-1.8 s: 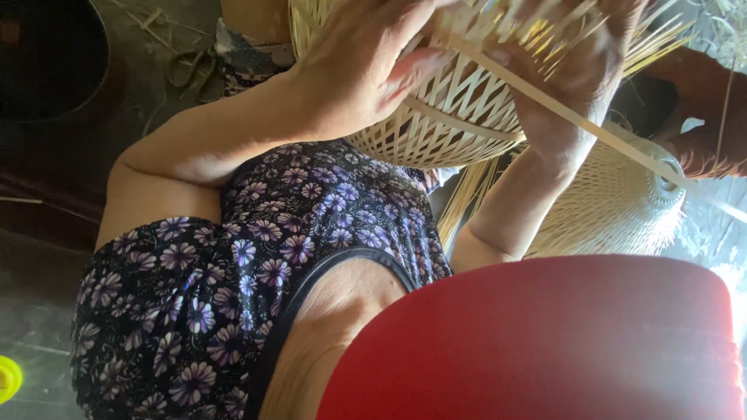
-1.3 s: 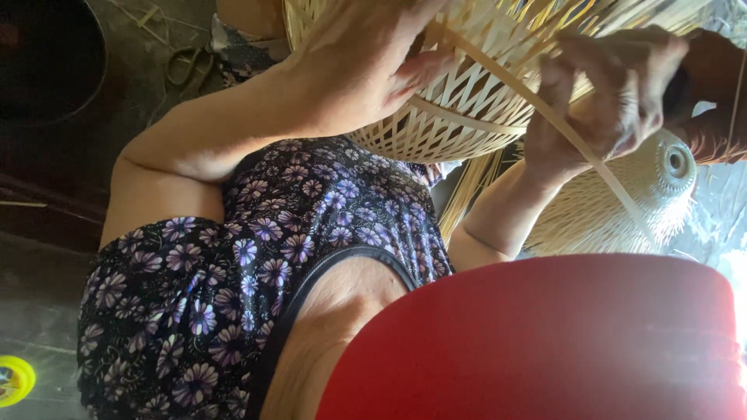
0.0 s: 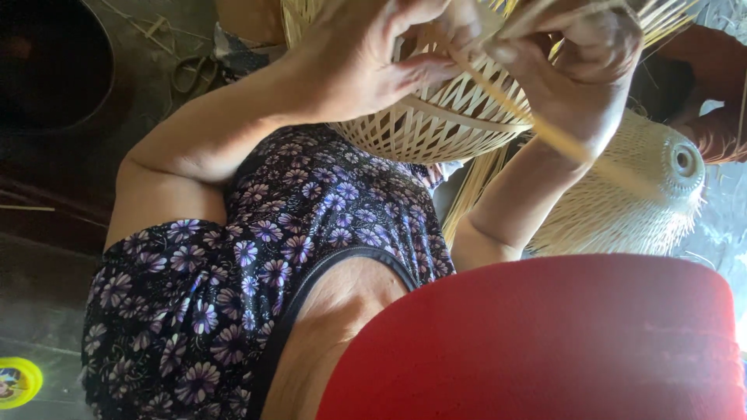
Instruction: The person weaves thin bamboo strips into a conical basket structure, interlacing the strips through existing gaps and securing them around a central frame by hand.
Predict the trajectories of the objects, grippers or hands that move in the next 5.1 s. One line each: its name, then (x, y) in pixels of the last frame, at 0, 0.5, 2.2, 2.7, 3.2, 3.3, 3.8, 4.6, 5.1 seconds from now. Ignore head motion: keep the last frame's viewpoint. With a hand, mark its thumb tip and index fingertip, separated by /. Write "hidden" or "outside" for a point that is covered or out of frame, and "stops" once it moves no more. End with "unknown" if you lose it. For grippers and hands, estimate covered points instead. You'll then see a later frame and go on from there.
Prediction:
open-weave bamboo basket: (426, 87) (442, 77) (454, 102) (449, 95) (417, 87) (421, 82) (425, 84) (427, 85) (405, 84)
long flat bamboo strip: (554, 136) (581, 128) (560, 138) (603, 146) (575, 123) (582, 133) (577, 154) (557, 145) (572, 96)
left hand: (450, 69)/(452, 22) (457, 60)/(465, 39) (435, 67)/(443, 47) (451, 66)/(460, 47) (422, 61)/outside (424, 61)/(431, 14) (435, 62)/(433, 43) (441, 49)/(435, 34) (435, 43)/(431, 41)
right hand: (489, 22)/(510, 25) (570, 31)/(579, 36) unknown

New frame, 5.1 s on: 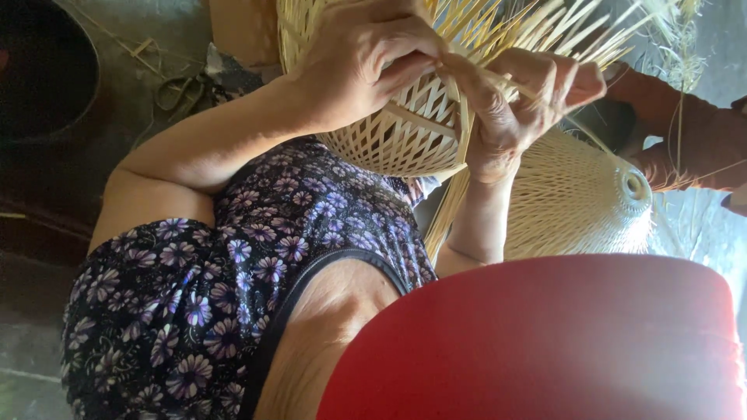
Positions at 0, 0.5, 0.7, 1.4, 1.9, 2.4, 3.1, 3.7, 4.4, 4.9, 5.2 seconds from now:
open-weave bamboo basket: (403, 93) (423, 88) (424, 92) (418, 104) (421, 93) (410, 101) (411, 84) (412, 81) (418, 93) (414, 76) (434, 82)
long flat bamboo strip: (543, 105) (573, 110) (576, 105) (609, 77) (498, 79) (489, 93) (498, 84) (503, 83) (479, 85) (467, 84) (472, 99)
left hand: (429, 61)/(427, 57) (421, 59)/(425, 54) (434, 64)/(422, 45) (470, 54)/(458, 46) (423, 119)/(438, 54) (414, 107)/(417, 44) (409, 156)/(437, 93) (407, 150)/(424, 89) (416, 127)/(458, 65) (419, 128)/(459, 71) (426, 128)/(445, 33)
right hand: (438, 88)/(449, 64) (531, 83)/(530, 75) (516, 79)/(523, 78) (492, 78)/(498, 83) (482, 86)/(492, 84) (455, 94)/(467, 91) (462, 93)/(476, 88) (461, 95)/(469, 83) (471, 93)/(485, 91) (466, 98)/(478, 93) (473, 101)/(483, 98)

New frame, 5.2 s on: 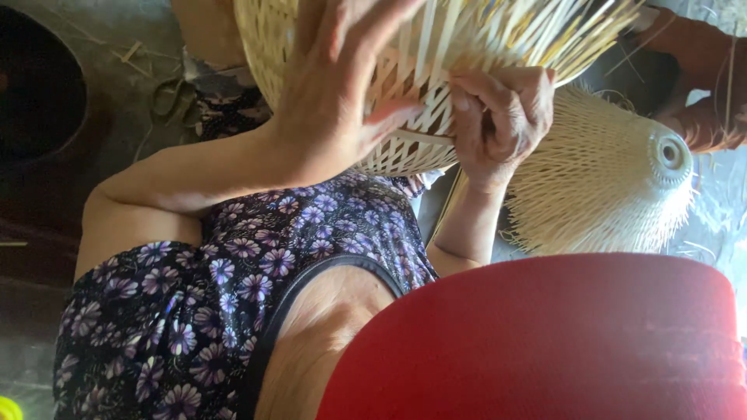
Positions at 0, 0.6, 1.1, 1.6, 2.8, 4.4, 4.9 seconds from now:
open-weave bamboo basket: (403, 64) (403, 64) (411, 58) (399, 66) (393, 80) (388, 89) (389, 86)
long flat bamboo strip: (449, 77) (441, 84) (444, 77) (440, 78) (447, 67) (447, 65) (451, 56)
left hand: (404, 114)/(396, 9) (402, 107)/(402, 5) (413, 89)/(416, 30) (360, 25)/outside unknown
right hand: (451, 79)/(461, 75) (447, 88)/(457, 79) (451, 84)/(460, 77) (449, 86)/(460, 76) (457, 72)/(467, 67) (455, 71)/(465, 68) (462, 64)/(467, 65)

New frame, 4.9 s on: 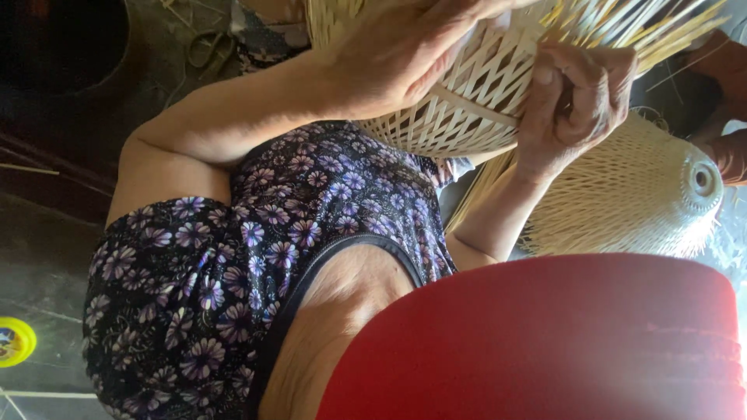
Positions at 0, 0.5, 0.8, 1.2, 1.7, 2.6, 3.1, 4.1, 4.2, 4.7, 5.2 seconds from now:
open-weave bamboo basket: (461, 64) (470, 56) (467, 59) (462, 62) (469, 62) (471, 53) (476, 67) (465, 62) stops
long flat bamboo strip: (531, 41) (532, 47) (528, 46) (524, 45) (531, 42) (600, 77) (656, 129) (632, 176) (632, 169) (636, 167) (637, 155)
right hand: (541, 52)/(547, 53) (546, 60)/(552, 62) (546, 61)/(550, 61) (544, 57)/(549, 58) (547, 51)/(551, 51) (586, 103)/(586, 98) (584, 69)/(622, 43) (548, 45)/(580, 21) (544, 39)/(577, 19) (535, 49)/(575, 8) unknown

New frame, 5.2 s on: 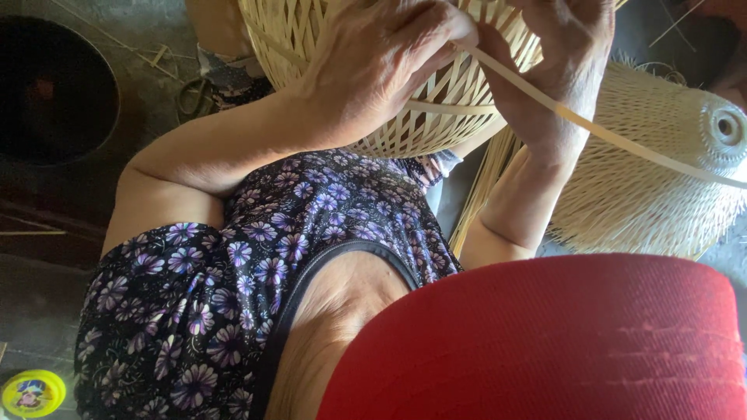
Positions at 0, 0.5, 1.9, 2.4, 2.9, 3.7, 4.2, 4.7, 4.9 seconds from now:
open-weave bamboo basket: (409, 64) (414, 55) hidden (400, 73) (402, 67) (417, 68) (415, 82) (419, 80) (412, 71)
long flat bamboo strip: (595, 129) (607, 146) hidden hidden (587, 100) (589, 81) (514, 61) (516, 53) (517, 49)

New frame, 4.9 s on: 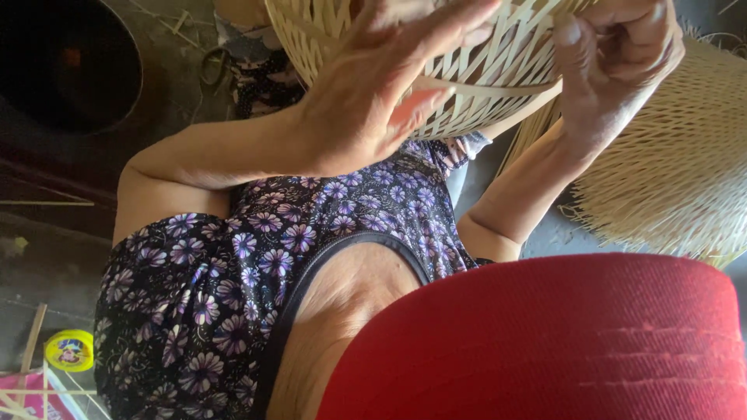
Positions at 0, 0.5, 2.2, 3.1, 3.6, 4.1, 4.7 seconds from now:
open-weave bamboo basket: (432, 47) (425, 48) (410, 49) (394, 47) (388, 43) (403, 40) (414, 44)
long flat bamboo strip: (554, 18) (538, 35) hidden hidden hidden hidden (662, 107)
left hand: (439, 77)/(462, 22) (451, 59)/(499, 15) unknown
right hand: (564, 22)/(586, 33) (545, 36)/(574, 41) (538, 50)/(582, 14) (544, 67)/(587, 56) (551, 61)/(592, 66) (540, 54)/(626, 27) (573, 19)/(604, 0)

